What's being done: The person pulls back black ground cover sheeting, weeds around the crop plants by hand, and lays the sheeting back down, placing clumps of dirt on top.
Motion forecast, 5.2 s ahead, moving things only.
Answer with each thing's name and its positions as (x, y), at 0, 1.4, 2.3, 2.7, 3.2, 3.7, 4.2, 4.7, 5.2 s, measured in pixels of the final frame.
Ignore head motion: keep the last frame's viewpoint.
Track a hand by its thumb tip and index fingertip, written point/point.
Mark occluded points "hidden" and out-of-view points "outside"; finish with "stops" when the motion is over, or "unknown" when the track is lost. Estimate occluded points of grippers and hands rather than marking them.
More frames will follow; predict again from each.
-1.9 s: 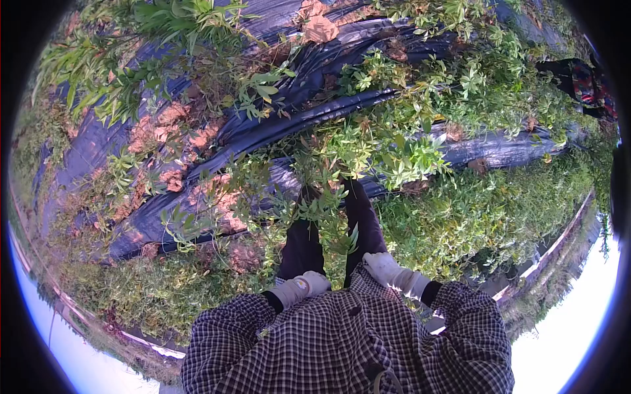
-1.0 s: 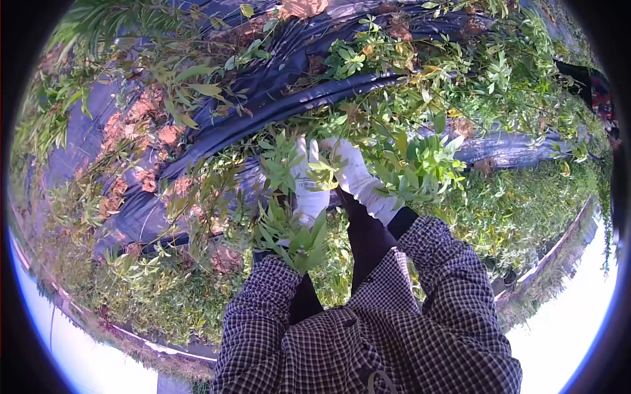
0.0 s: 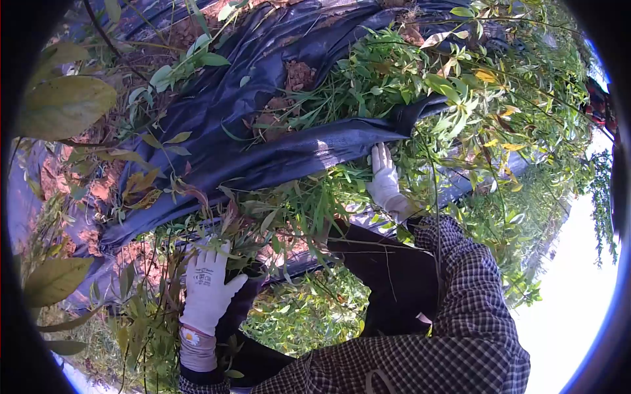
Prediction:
black ground cover sheet: (266, 153) (266, 182) (274, 166) (309, 118) (304, 110) (268, 74) (246, 78) (247, 71) (247, 85)
left hand: (242, 280)/(226, 243) (326, 203)/(334, 182) (325, 189)/(336, 176) (356, 162)/(378, 149) (389, 135)/(405, 103) (401, 64)/(410, 49) (406, 42)/(407, 32) (400, 33)/(406, 28) (387, 65)/(400, 56)
right hand: (365, 184)/(377, 146) (331, 106)/(342, 103) (402, 20)/(380, 12) (378, 80)/(361, 64) (431, 123)/(423, 111) (419, 134)/(421, 128) (406, 112)/(416, 91) (412, 163)/(413, 152) (400, 193)/(404, 182)

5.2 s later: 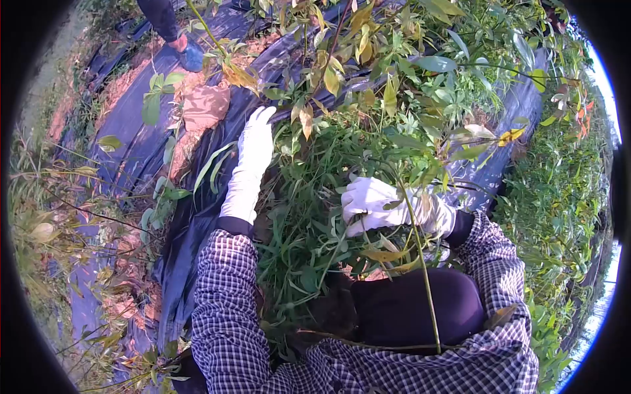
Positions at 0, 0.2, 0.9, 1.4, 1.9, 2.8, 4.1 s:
black ground cover sheet: (202, 207) (213, 213) (227, 224) (227, 224) (216, 252) (206, 277) (228, 276)
left hand: (267, 126)/(272, 109) (282, 143)/(285, 117) (358, 172)/(359, 159) (381, 218)/(386, 205) (375, 227)/(369, 206) (195, 331)/(178, 322) (188, 345)/(189, 340)
right hand: (355, 234)/(353, 220) (350, 252)/(349, 243) (349, 248)/(325, 228) (274, 264)/(263, 250) (223, 244)/(223, 230) (231, 278)/(215, 277) (250, 287)/(247, 285)

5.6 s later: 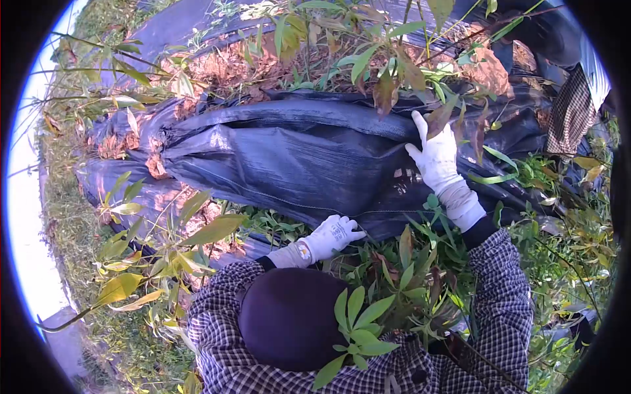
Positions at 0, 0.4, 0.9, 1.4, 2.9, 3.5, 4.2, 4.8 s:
black ground cover sheet: (325, 163) (312, 166) (311, 166) (320, 170) (392, 151) (378, 167) (331, 160) (322, 154)
left hand: (346, 240)/(364, 233) (348, 249)/(363, 240) (208, 157)/(203, 149) (216, 189)/(205, 193) (247, 144)/(227, 136) (238, 154)/(220, 147) (238, 165)/(215, 158) (239, 169)/(215, 161)
right hand: (413, 146)/(419, 114) (409, 122)/(411, 113) (340, 231)/(331, 214) (340, 265)/(329, 254) (370, 216)/(368, 212) (361, 218)/(360, 217) (344, 212)/(340, 208) (368, 86)/(372, 83)

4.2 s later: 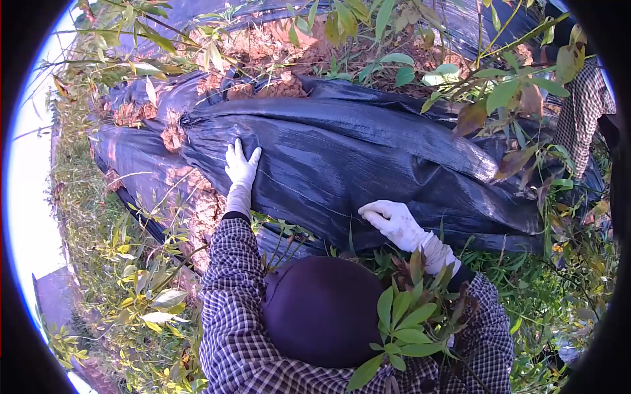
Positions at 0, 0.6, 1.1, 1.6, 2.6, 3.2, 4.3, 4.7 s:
black ground cover sheet: (360, 158) (351, 149) (341, 155) (344, 152) (345, 153) (336, 153) (304, 138) (304, 138)
large reddish dirt clump: hidden hidden hidden hidden hidden (382, 163) (380, 180) (359, 181)
left hand: (260, 149)/(236, 139) (261, 154)/(236, 142) (252, 155)/(232, 147) (253, 112)/(249, 106) (254, 79)/(240, 76) (256, 91)/(244, 82) (379, 163)/(367, 138) (342, 159)/(356, 148)
right hand: (371, 215)/(367, 210) (412, 88)/(414, 86) (392, 131)/(399, 105) (341, 243)/(330, 215) (340, 248)/(327, 226) (344, 224)/(338, 209) (394, 168)/(393, 164) (382, 169)/(372, 160)

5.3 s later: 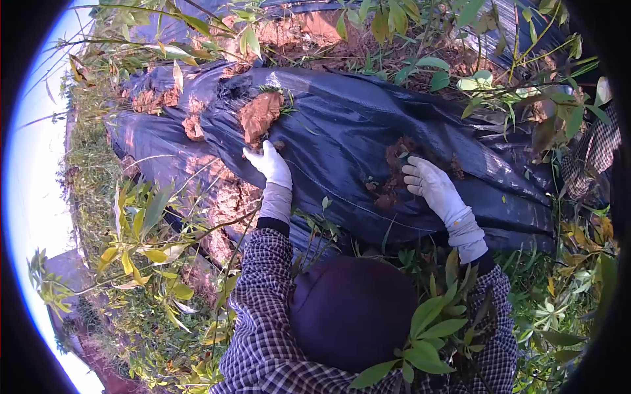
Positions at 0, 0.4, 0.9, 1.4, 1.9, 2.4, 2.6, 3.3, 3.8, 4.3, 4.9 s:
black ground cover sheet: (360, 148) (409, 161) (463, 165) (523, 178) (509, 169) (460, 189) (460, 189) (460, 189) (460, 189) (460, 189) (470, 187)
left hand: (266, 141)/(247, 141) (382, 199)/(394, 178) (404, 193)/(416, 184) (504, 229)/(503, 215) (532, 238)/(530, 222) (514, 333)/(525, 322) (513, 333)/(520, 323) (512, 328)/(519, 325) (505, 317)/(512, 316) (503, 321)/(510, 319) (473, 249)/(485, 229)
right hand: (423, 163)/(410, 160) (485, 155)/(480, 152) (512, 195)/(509, 192) (540, 288)/(541, 277) (535, 292)/(537, 278) (518, 345)/(515, 340) (522, 325)/(517, 322) (484, 274)/(485, 248) (476, 272)/(471, 245) (479, 275)/(477, 248) (487, 275)/(487, 252)

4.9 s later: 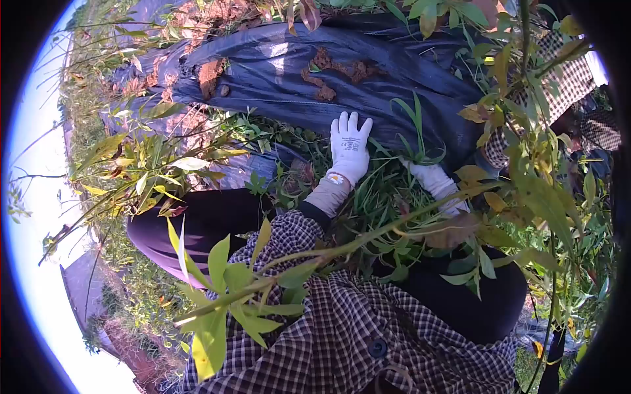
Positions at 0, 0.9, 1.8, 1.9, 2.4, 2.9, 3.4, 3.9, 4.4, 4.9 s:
black ground cover sheet: (340, 84) (342, 89) (339, 97) (351, 95) (355, 83) (347, 79) (342, 79) (346, 75) (338, 80) (359, 89)
left hand: (364, 145)/(371, 122) (370, 163)/(377, 151) (381, 181)/(376, 167) (380, 171)/(375, 159) (394, 143)/(397, 138) (391, 119)/(395, 114) (389, 113)/(393, 106) (393, 111)/(397, 105) (389, 110)/(390, 105) (394, 150)/(402, 143)
right hand: (388, 174)/(384, 148) (411, 142)/(412, 143) (443, 192)/(448, 176) (445, 198)/(447, 180) (441, 179)/(441, 171) (407, 160)/(409, 147) (383, 150)/(374, 130) (380, 171)/(376, 151) (398, 137)/(396, 131) (424, 155)/(423, 149)

